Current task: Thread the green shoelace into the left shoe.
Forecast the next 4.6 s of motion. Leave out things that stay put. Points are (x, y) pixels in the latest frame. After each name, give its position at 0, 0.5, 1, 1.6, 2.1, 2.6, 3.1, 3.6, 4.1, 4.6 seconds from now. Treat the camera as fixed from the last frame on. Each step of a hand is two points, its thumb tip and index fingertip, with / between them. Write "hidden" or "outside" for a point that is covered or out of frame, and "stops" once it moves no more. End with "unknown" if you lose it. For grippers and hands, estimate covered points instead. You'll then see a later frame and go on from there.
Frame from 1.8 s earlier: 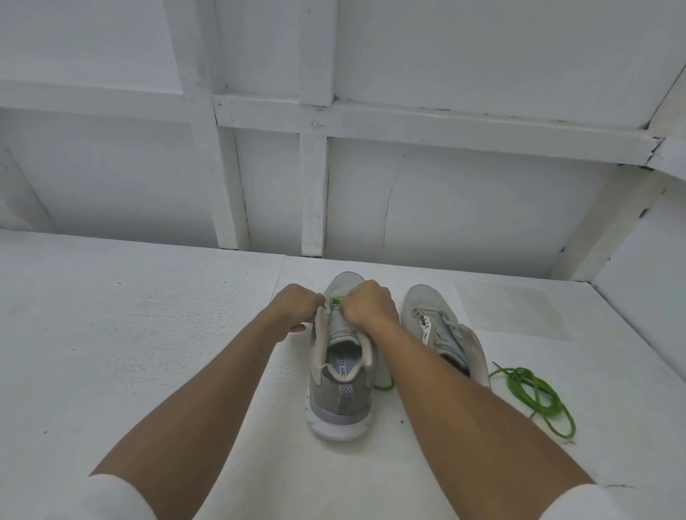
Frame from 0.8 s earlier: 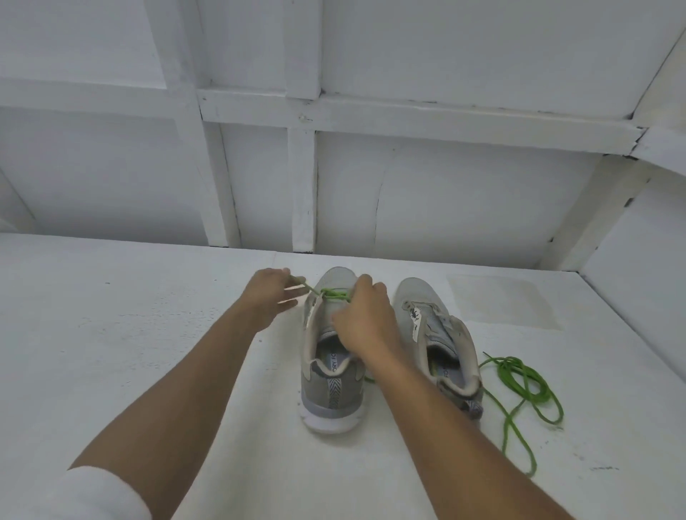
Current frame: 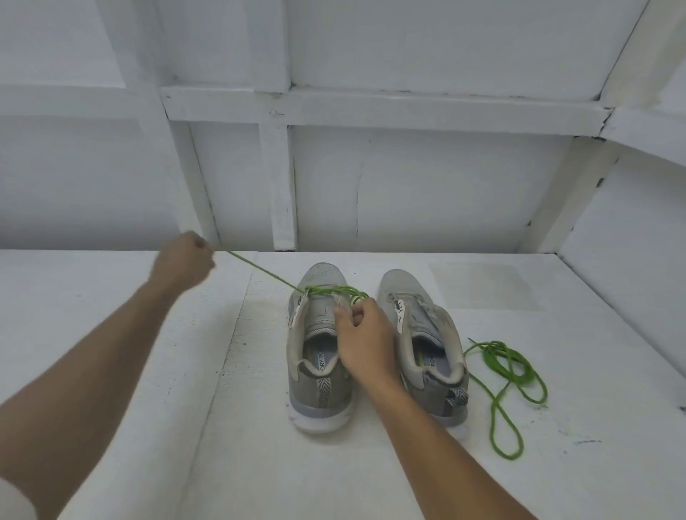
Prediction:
green shoelace: (316, 289) (321, 290) (308, 291) (317, 291) (312, 290) (330, 288) (337, 290) stops
left hand: (208, 252)/(210, 257) (263, 269)/(265, 277) (196, 225)/(196, 228) (269, 277)/(268, 286) (256, 268)/(275, 262) (320, 282)/(328, 287) (331, 293)/(330, 295) (332, 296)/(332, 294) (335, 298)/(330, 290) (338, 297)/(332, 286)
right hand: (338, 305)/(347, 318) (339, 305)/(346, 316) (340, 306)/(347, 316) (340, 305)/(346, 316) (336, 304)/(346, 311) (338, 291)/(340, 305) (354, 308)/(344, 308) (354, 311)/(345, 310) (354, 311)/(346, 312) (351, 301)/(342, 302)

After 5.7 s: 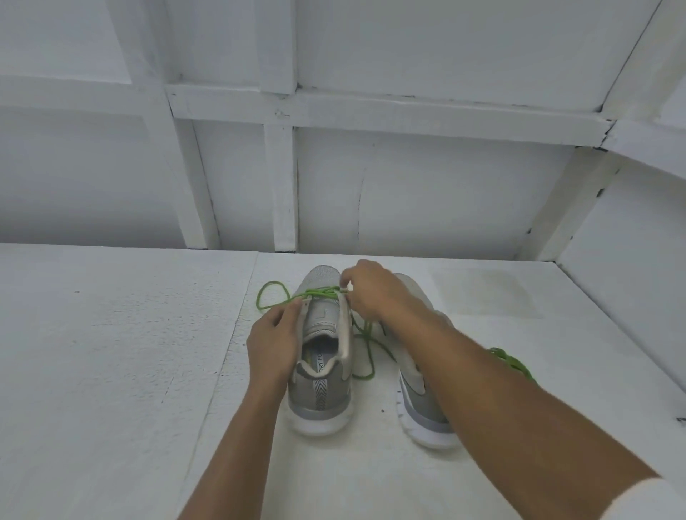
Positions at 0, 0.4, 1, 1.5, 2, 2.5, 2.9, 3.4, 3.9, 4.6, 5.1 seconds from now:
green shoelace: (325, 293) (342, 292) (344, 291) (348, 290) (365, 298) (355, 287) (357, 286) (359, 283) (367, 288) (355, 297) (358, 296)
left hand: (296, 296)/(304, 303) (292, 297)/(302, 306) (292, 296)/(302, 308) (308, 287)/(309, 279) (351, 299)/(355, 286) (359, 206)/(369, 189) (360, 232)/(362, 218) (365, 258)/(366, 264) (240, 252)/(244, 258) (322, 239)/(296, 257) (339, 237)/(321, 262)
right hand: (353, 292)/(343, 285) (402, 210)/(399, 208) (383, 232)/(395, 240) (412, 229)/(430, 230) (370, 267)/(370, 271) (362, 273)/(375, 265) (376, 220)/(380, 237) (411, 161)/(401, 189) (430, 203)/(420, 233) (345, 249)/(347, 243) (332, 259)/(329, 259)

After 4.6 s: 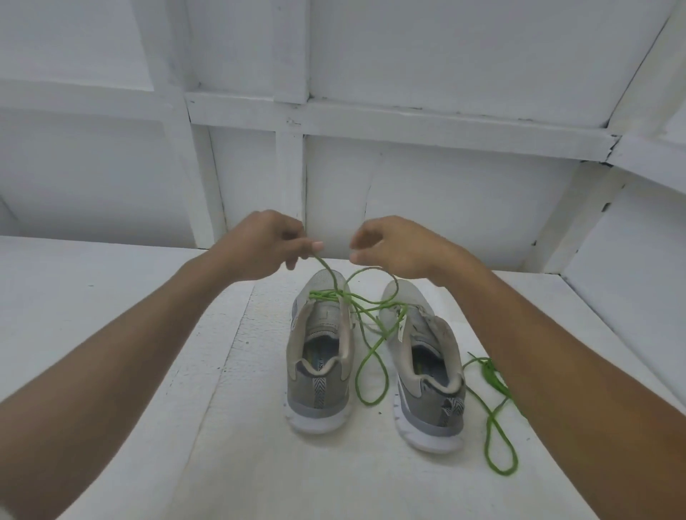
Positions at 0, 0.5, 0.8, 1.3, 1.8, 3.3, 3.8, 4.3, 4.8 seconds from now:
green shoelace: (356, 299) (358, 298) (359, 321) (315, 296) (310, 298) (329, 296) (326, 295) (328, 295) (321, 296)
left hand: (325, 241)/(301, 258) (343, 240)/(324, 264) (320, 286)/(307, 300) (304, 296)/(300, 305) (296, 303)/(300, 310) (210, 214)/(220, 201) (199, 221)/(198, 226) (268, 271)/(270, 278) (229, 233)/(233, 243)
right hand: (347, 252)/(350, 247) (335, 261)/(332, 261) (344, 283)/(337, 287) (325, 294)/(318, 294) (319, 303)/(311, 301) (334, 322)/(347, 330) stops

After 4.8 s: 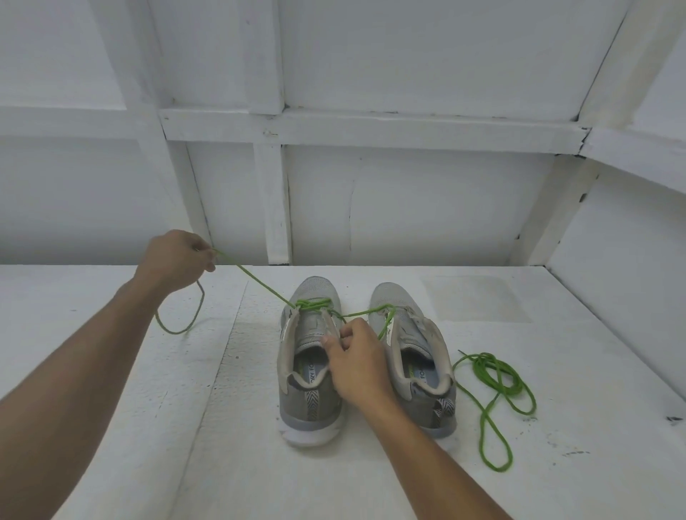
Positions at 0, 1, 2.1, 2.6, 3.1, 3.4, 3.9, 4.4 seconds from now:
green shoelace: (309, 305) (326, 304) (326, 305) (240, 300) stops
left hand: (211, 248)/(215, 258) (319, 303)/(326, 302) (317, 302)/(322, 300) (323, 309)/(328, 306) (324, 311)/(331, 308) (324, 313)/(331, 312) (327, 315)/(331, 314) (326, 303)/(327, 301)
right hand: (322, 331)/(338, 339) (337, 307)/(337, 327) (351, 320)/(343, 331) (351, 322)/(345, 329) (350, 321)/(346, 329) (344, 315)/(336, 324) (340, 315)/(332, 324) (342, 310)/(330, 312)

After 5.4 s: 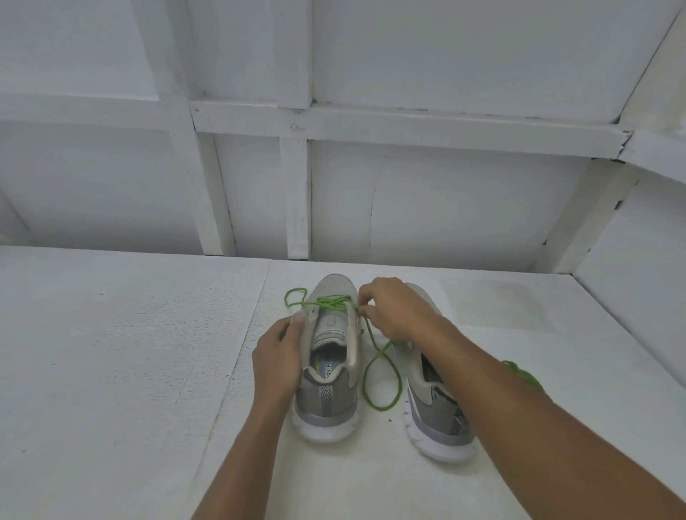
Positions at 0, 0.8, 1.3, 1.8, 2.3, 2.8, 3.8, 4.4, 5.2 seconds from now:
green shoelace: (336, 302) (341, 303) (356, 303) (359, 302) (378, 313) (380, 321) (364, 316) (325, 303) (318, 304)
left hand: (297, 313)/(310, 319) (297, 313)/(310, 325) (299, 312)/(310, 325) (304, 311)/(310, 317) (369, 295)/(368, 297) (367, 305)/(361, 302) (356, 233)/(345, 218) (318, 307)/(311, 317) (301, 312)/(309, 317)
right hand: (362, 303)/(360, 305) (370, 286)/(365, 291) (439, 238)/(427, 237) (455, 236)/(455, 236) (398, 253)/(402, 269) (380, 274)/(377, 287) (358, 233)/(353, 237) (332, 297)/(328, 304) (325, 310)/(319, 314)

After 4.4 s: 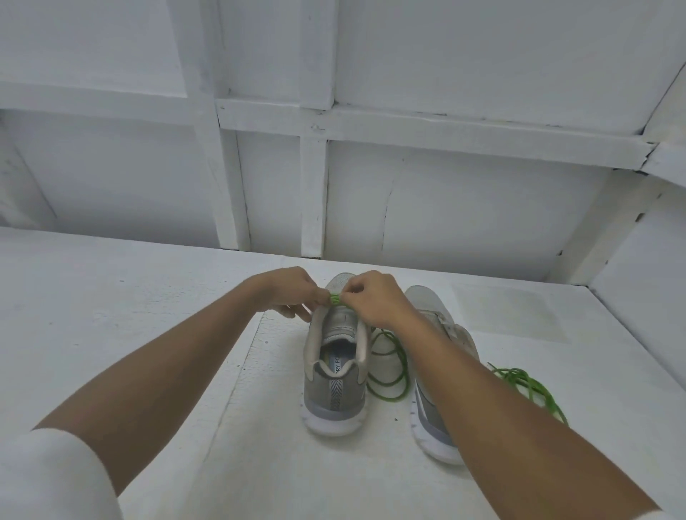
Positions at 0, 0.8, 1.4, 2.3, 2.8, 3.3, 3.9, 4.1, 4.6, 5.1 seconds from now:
green shoelace: (337, 300) (330, 301) (385, 383) (343, 300) (346, 302) (338, 299) (345, 300) (348, 299) (346, 300) (341, 301)
left hand: (330, 303)/(323, 313) (313, 308)/(320, 314) (323, 301)/(322, 309) (293, 294)/(295, 307) (318, 308)/(322, 315) (291, 274)/(291, 280) (318, 299)/(317, 310) (318, 300)/(316, 312) (318, 298)/(315, 309) (296, 275)/(313, 266)
right hand: (345, 294)/(340, 302) (337, 307)/(330, 310) (329, 299)/(328, 306) (362, 312)/(366, 329) (362, 312)/(367, 330) (354, 305)/(365, 318) (392, 285)/(384, 281) (427, 251)/(426, 234) (388, 304)/(381, 313) (364, 308)/(367, 323)

